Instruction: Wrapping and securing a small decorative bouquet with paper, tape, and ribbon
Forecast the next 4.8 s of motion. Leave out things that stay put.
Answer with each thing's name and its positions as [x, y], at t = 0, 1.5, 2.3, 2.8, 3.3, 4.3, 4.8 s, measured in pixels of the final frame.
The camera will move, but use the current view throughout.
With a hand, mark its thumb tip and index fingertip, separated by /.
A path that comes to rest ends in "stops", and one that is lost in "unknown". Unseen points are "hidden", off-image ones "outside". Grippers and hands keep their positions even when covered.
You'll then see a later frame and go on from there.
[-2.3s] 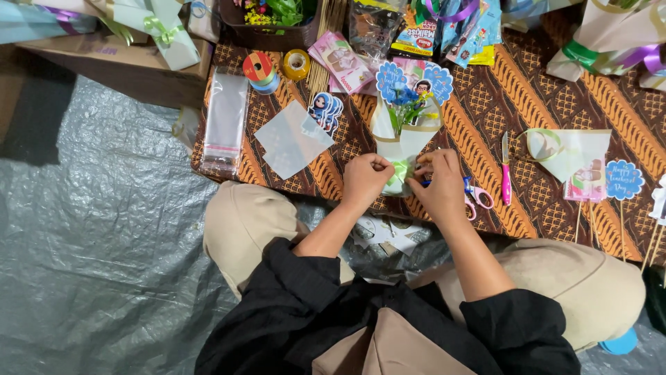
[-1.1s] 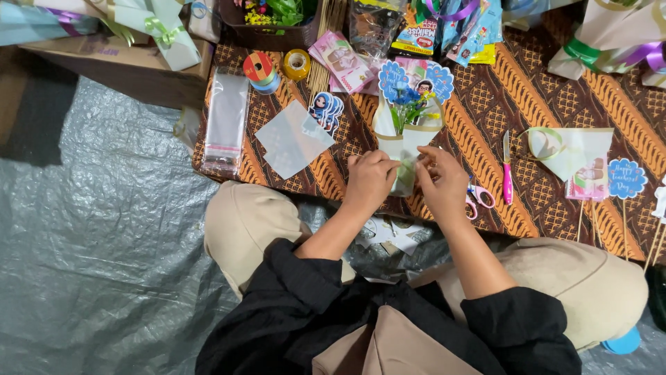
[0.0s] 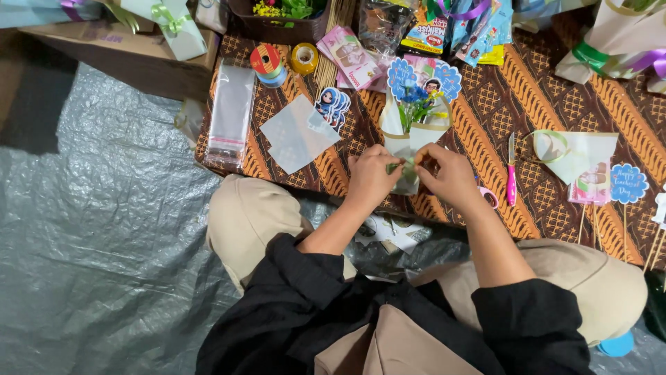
right hand: [419, 169]/[416, 161] [408, 161]/[398, 162] [423, 167]/[409, 173] [430, 174]/[427, 166] [422, 164]/[426, 155] [408, 162]/[412, 154] [410, 155]/[410, 150]

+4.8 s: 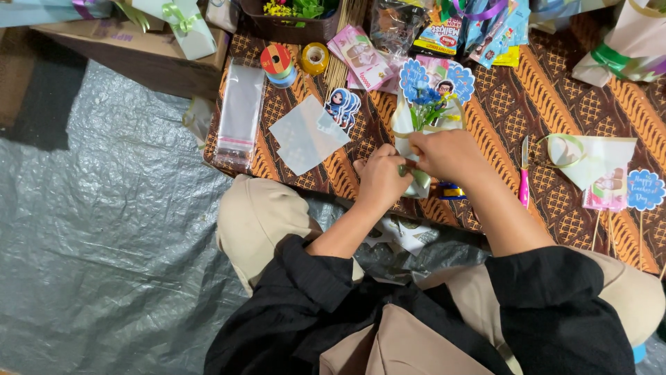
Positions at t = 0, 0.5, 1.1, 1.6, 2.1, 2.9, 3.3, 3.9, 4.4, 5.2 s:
left hand: [406, 176]/[403, 168] [407, 176]/[404, 169] [409, 173]/[413, 167] [406, 177]/[405, 168] [403, 178]/[400, 170] [403, 178]/[398, 170] [405, 180]/[397, 174] [410, 175]/[410, 169] [408, 176]/[408, 168] [411, 171]/[416, 164]
right hand: [422, 159]/[423, 153] [425, 164]/[429, 157] [426, 170]/[436, 164] [423, 173]/[428, 165] [424, 176]/[426, 166] [421, 160]/[415, 159] [416, 161]/[413, 158] [421, 165]/[421, 139] [418, 165]/[425, 161] [441, 180]/[438, 182]

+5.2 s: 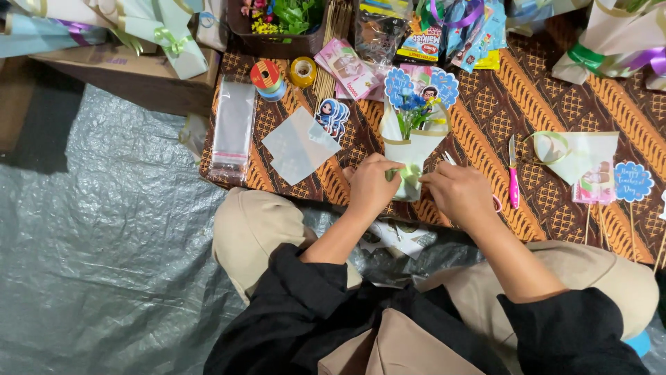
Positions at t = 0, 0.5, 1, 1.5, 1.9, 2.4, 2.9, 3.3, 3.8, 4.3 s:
blue tape dispenser: [442, 191] [442, 191] [442, 191] [442, 191] [442, 191] [442, 191] [442, 191] [454, 189] stops
left hand: [400, 174]/[404, 166] [399, 171]/[402, 164] [403, 171]/[402, 166] [397, 175]/[398, 171] [396, 176]/[401, 169] [398, 196]/[402, 178] [394, 198]/[402, 179] [399, 195]/[403, 179] [411, 203]/[404, 177] [424, 205]/[406, 179]
right hand: [429, 180]/[427, 182] [421, 185]/[414, 178] [417, 195]/[412, 182] [403, 204]/[410, 177] [401, 203]/[409, 174] [405, 200]/[408, 176] [414, 200]/[407, 174] [460, 172]/[451, 162] [487, 185]/[488, 177] [477, 192]/[473, 183]

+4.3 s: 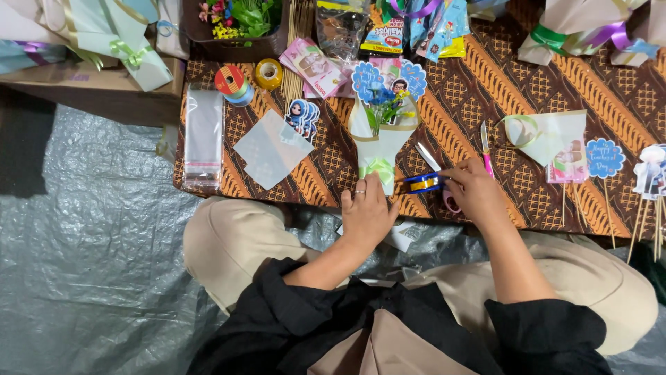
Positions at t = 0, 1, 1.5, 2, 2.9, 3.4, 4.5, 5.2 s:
blue tape dispenser: [427, 182] [405, 199] [403, 200] [404, 198] [403, 199] [414, 193] [405, 201] [405, 201]
left hand: [396, 201]/[375, 177] [403, 212]/[375, 179] [403, 210]/[377, 179] [404, 211]/[377, 180] [403, 213]/[375, 184] [412, 216]/[373, 180] [408, 209]/[379, 184] [407, 210]/[377, 189]
right hand: [448, 184]/[445, 175] [413, 206]/[409, 201] [412, 199]/[404, 187] [415, 194]/[416, 179] [419, 183]/[423, 174] [432, 181]/[441, 161] [369, 167]/[362, 155] [376, 167]/[380, 161]

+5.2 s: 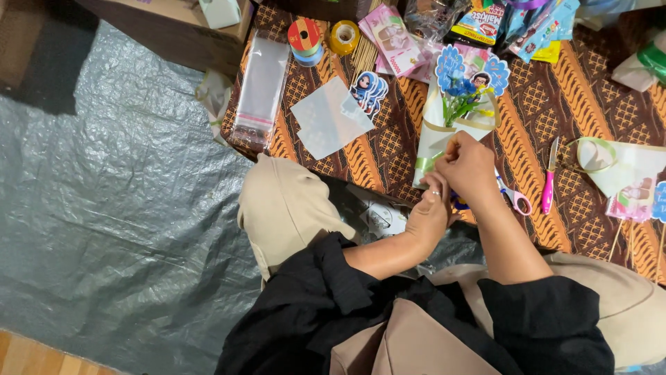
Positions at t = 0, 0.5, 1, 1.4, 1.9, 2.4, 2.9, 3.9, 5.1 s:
blue tape dispenser: [463, 200] [463, 200] [463, 200] [463, 200] [463, 200] [463, 200] [477, 194] [484, 194] [538, 154]
left hand: [459, 212]/[433, 183] [462, 214]/[444, 197] [442, 200]/[438, 208] [465, 214]/[438, 179] [446, 202]/[435, 188] [439, 193]/[441, 175] [454, 203]/[442, 173] [432, 176]/[431, 157] [434, 175]/[430, 170]
right hand: [443, 161]/[449, 156] [441, 161]/[447, 152] [443, 160]/[447, 148] [436, 165]/[461, 149] [437, 163]/[474, 161] [442, 162]/[474, 166] [477, 168]/[498, 174] [494, 188]/[493, 169] [547, 175]/[585, 150]

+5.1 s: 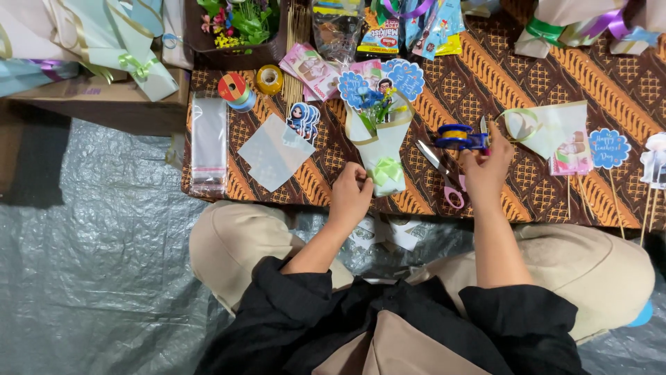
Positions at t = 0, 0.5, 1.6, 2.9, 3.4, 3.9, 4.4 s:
small paper-wrapped blue flower bouquet with green bow: [379, 130] [378, 133] [359, 159] [359, 156] [364, 160] [374, 164] [377, 159]
stack of cartoon character cutouts: [303, 121] [303, 121] [303, 121] [303, 121] [304, 135] [306, 150] [307, 149]
left hand: [367, 180]/[364, 176] [370, 188]/[370, 190] [372, 186]/[378, 191] [407, 177]/[405, 173] [337, 137]/[343, 123] [294, 138]/[296, 122] [271, 158]/[286, 144]
right hand: [469, 154]/[493, 124] [383, 198]/[413, 153] [403, 210]/[417, 163] [412, 180]/[411, 167] [413, 201]/[417, 153] [437, 193]/[426, 147] [453, 135]/[410, 102]

